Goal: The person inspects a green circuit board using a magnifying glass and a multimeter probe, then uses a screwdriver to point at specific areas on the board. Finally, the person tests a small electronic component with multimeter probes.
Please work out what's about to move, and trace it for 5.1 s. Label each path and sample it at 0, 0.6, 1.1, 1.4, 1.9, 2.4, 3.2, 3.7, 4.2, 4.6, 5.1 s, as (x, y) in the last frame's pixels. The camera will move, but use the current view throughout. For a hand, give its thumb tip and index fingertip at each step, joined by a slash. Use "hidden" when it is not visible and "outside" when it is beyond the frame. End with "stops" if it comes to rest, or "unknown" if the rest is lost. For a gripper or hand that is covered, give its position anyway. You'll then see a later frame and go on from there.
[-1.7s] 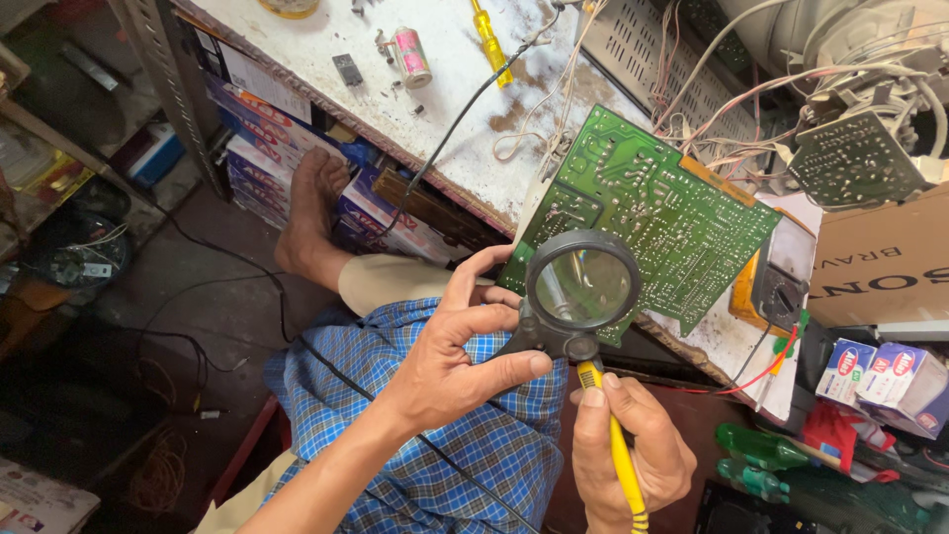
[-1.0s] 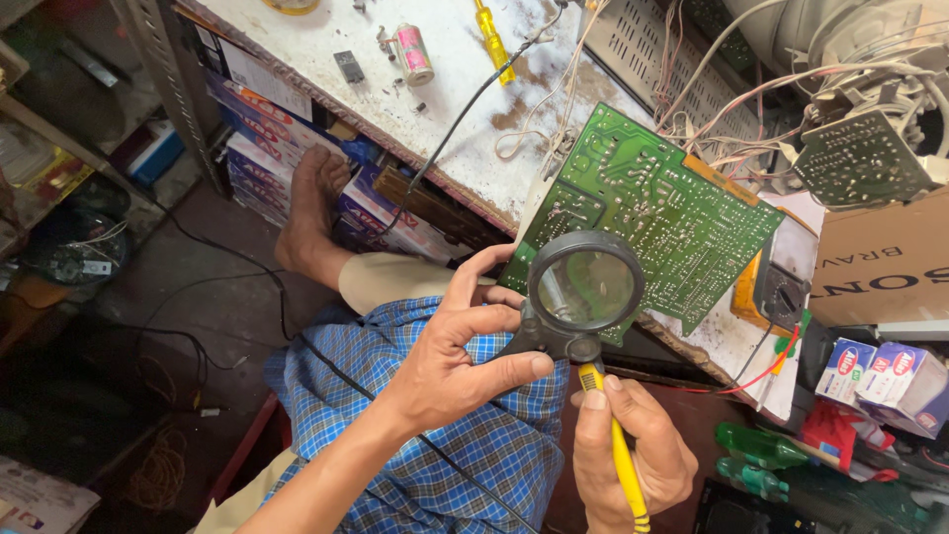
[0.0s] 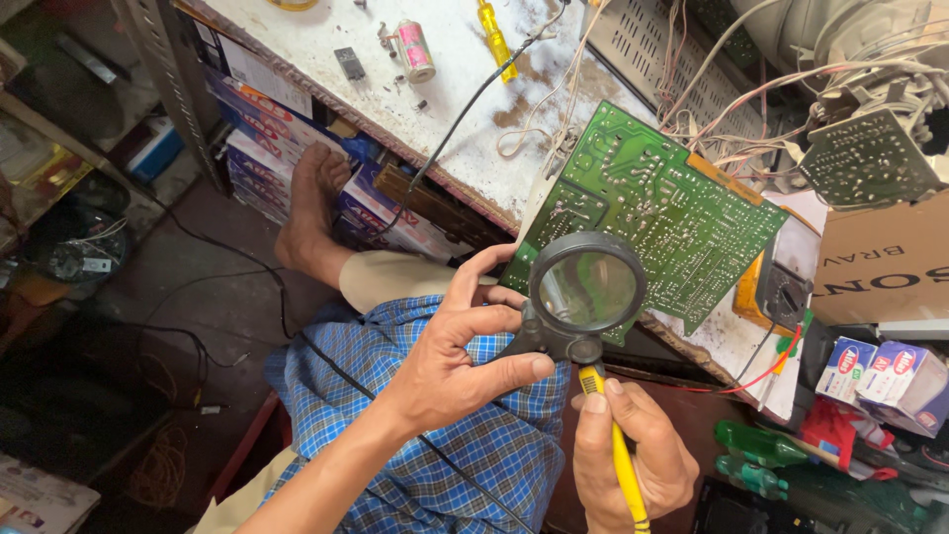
yellow soldering iron: (605, 411) (607, 413) (604, 412) (602, 411) (605, 414) (604, 416) (631, 405) (633, 396) (634, 393) (647, 398) (643, 395)
right hand: (599, 393)/(614, 384) (604, 395)/(614, 390) (600, 396)/(612, 389) (596, 395)/(610, 388) (600, 398)/(613, 390) (600, 401)/(613, 394) (647, 404)/(645, 413) (648, 386)/(644, 395) (648, 380)/(642, 393) (662, 392)/(652, 405) (661, 392)/(654, 403)

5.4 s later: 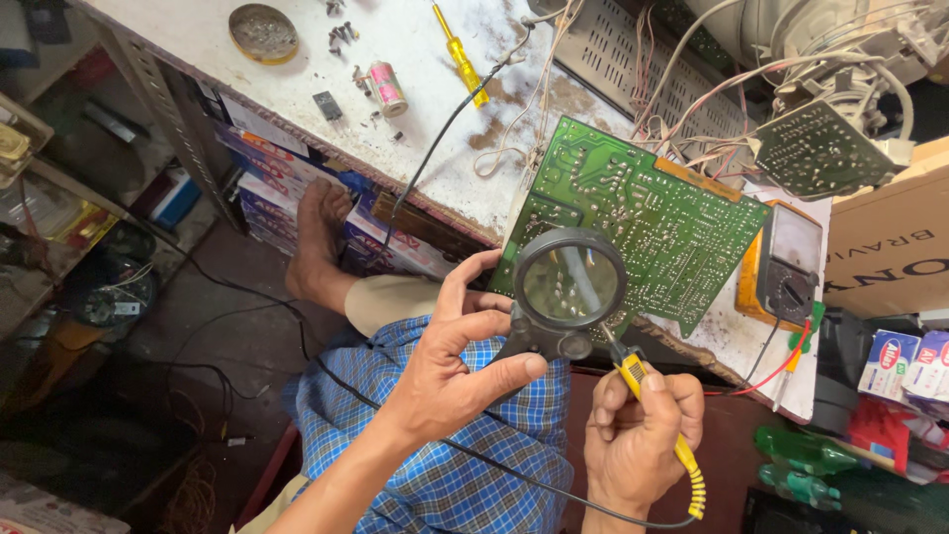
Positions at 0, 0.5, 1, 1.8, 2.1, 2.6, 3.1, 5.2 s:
black magnifying glass: (555, 309) (556, 311) (558, 311) (559, 313) (559, 313) (555, 313) (288, 281) hidden
yellow soldering iron: (641, 386) (635, 377) (636, 369) (635, 371) (633, 370) (635, 372) (420, 307) hidden
left hand: (540, 372)/(523, 338) (538, 376)/(524, 341) (540, 375)/(526, 341) (540, 377)/(532, 341) (538, 376)/(530, 340) (537, 379)/(531, 340) (305, 327)/(312, 303) unknown
right hand: (657, 377)/(651, 389) (651, 370)/(647, 382) (655, 359)/(648, 377) (655, 362)/(646, 381) (652, 361)/(644, 380) (657, 365)/(649, 384) (392, 305)/(403, 283) (811, 242)/(803, 236)

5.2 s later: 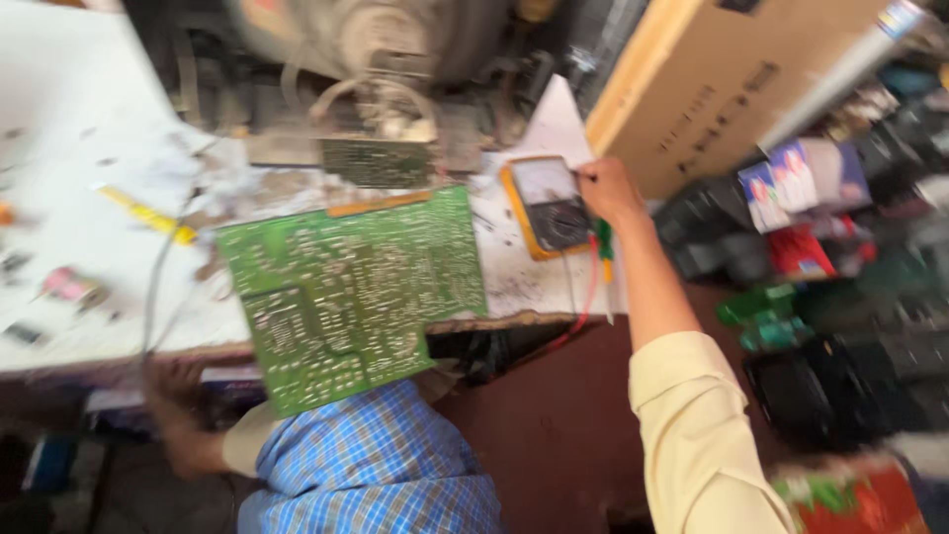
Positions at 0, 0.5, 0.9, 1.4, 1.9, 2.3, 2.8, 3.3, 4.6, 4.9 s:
black magnifying glass: hidden outside (192, 450) (223, 353) (229, 352) (228, 348) (230, 355) (221, 359) (212, 361) (207, 359)
orange toothbrush: hidden (591, 163) (605, 163) (410, 290) (351, 309) (357, 343) (350, 325) (342, 308) (356, 356) (342, 363)
right hand: (567, 168)/(563, 166) (600, 163)/(608, 167) (603, 195)/(602, 181) (409, 315)/(403, 295) (367, 310)/(354, 284) (359, 345)/(360, 335) (356, 333)/(371, 335) (349, 330)/(368, 339) (353, 348)/(379, 363) (341, 365)/(359, 369)

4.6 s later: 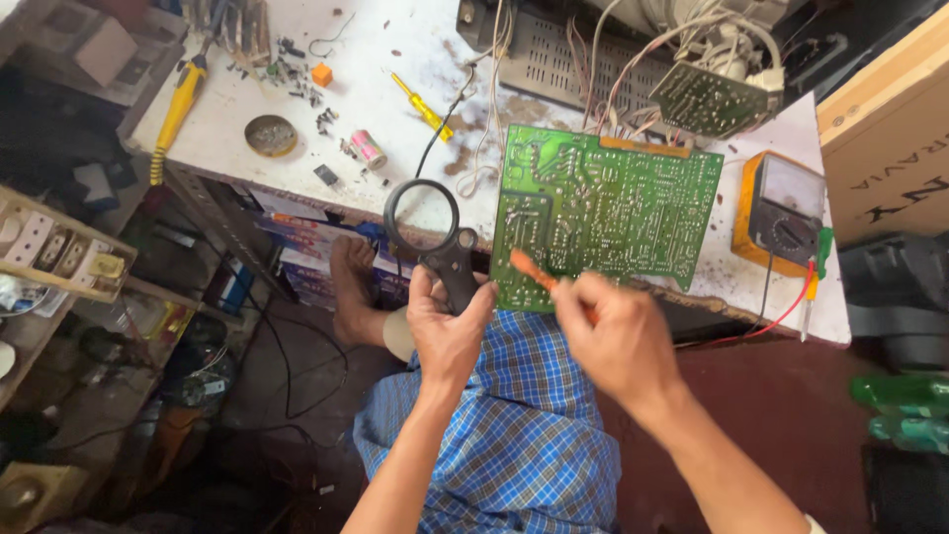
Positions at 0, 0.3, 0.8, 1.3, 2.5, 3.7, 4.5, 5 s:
black magnifying glass: (437, 249) (438, 246) (407, 258) (430, 337) (283, 382) (447, 365) (455, 371) (446, 348)
orange toothbrush: (558, 288) (544, 290) (560, 322) (537, 396) (376, 402) (502, 415) (507, 439) (506, 398)
yellow screwdriver: (423, 108) (423, 108) (423, 108) (423, 108) (423, 108) (611, 439) (613, 453) (585, 424)
left hand: (493, 278)/(466, 267) (494, 273)/(464, 261) (479, 282)/(444, 256) (499, 377)/(462, 342) (369, 379)/(342, 362) (502, 391)/(488, 377) (519, 413)/(497, 401) (520, 389)/(494, 372)
right hand: (559, 280)/(575, 301) (545, 290)/(557, 300) (570, 336)/(569, 343) (550, 402)/(544, 421) (393, 188)/(402, 199) (596, 440)/(590, 411) (594, 457)/(596, 428) (583, 431)/(577, 403)

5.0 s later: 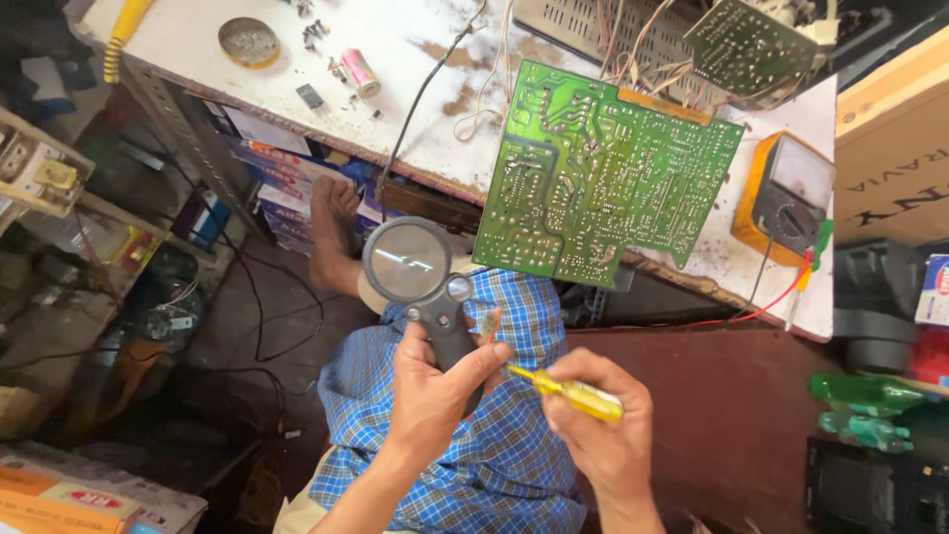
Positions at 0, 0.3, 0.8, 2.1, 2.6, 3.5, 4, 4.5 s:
black magnifying glass: (427, 300) (456, 302) (535, 255) (542, 253) (541, 252) stops
yellow screwdriver: (560, 389) (639, 342) (668, 291) (609, 216) (612, 190) (601, 210) (577, 221) (580, 220)
left hand: (499, 348)/(474, 329) (506, 352)/(490, 323) (543, 302)/(526, 301) (544, 299)/(546, 284) (545, 297)/(549, 276) stops
right hand: (558, 396)/(556, 368) (654, 337)/(627, 328) (700, 278)/(664, 273) (549, 209)/(562, 176) (559, 184)/(561, 175) (557, 200)/(567, 172) (545, 214)/(568, 177) (546, 214)/(571, 179)

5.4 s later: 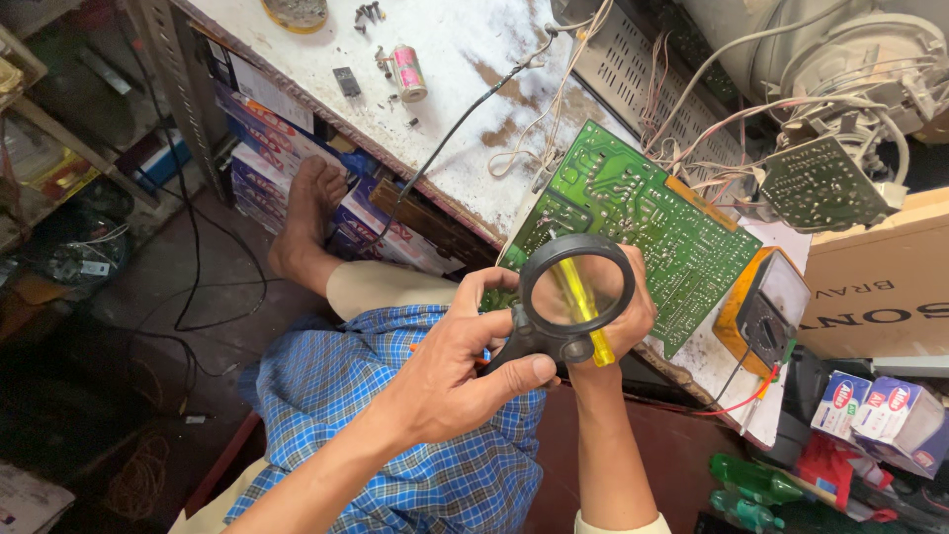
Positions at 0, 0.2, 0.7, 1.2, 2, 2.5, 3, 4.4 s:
yellow screwdriver: (583, 300) (588, 296) (579, 320) (566, 328) (608, 318) (614, 314) (620, 316) (608, 311)
right hand: (552, 280)/(586, 251) (552, 284)/(588, 252) (540, 297)/(576, 262) (534, 298)/(570, 268) (567, 294)/(585, 265) (568, 286)/(582, 267) stops

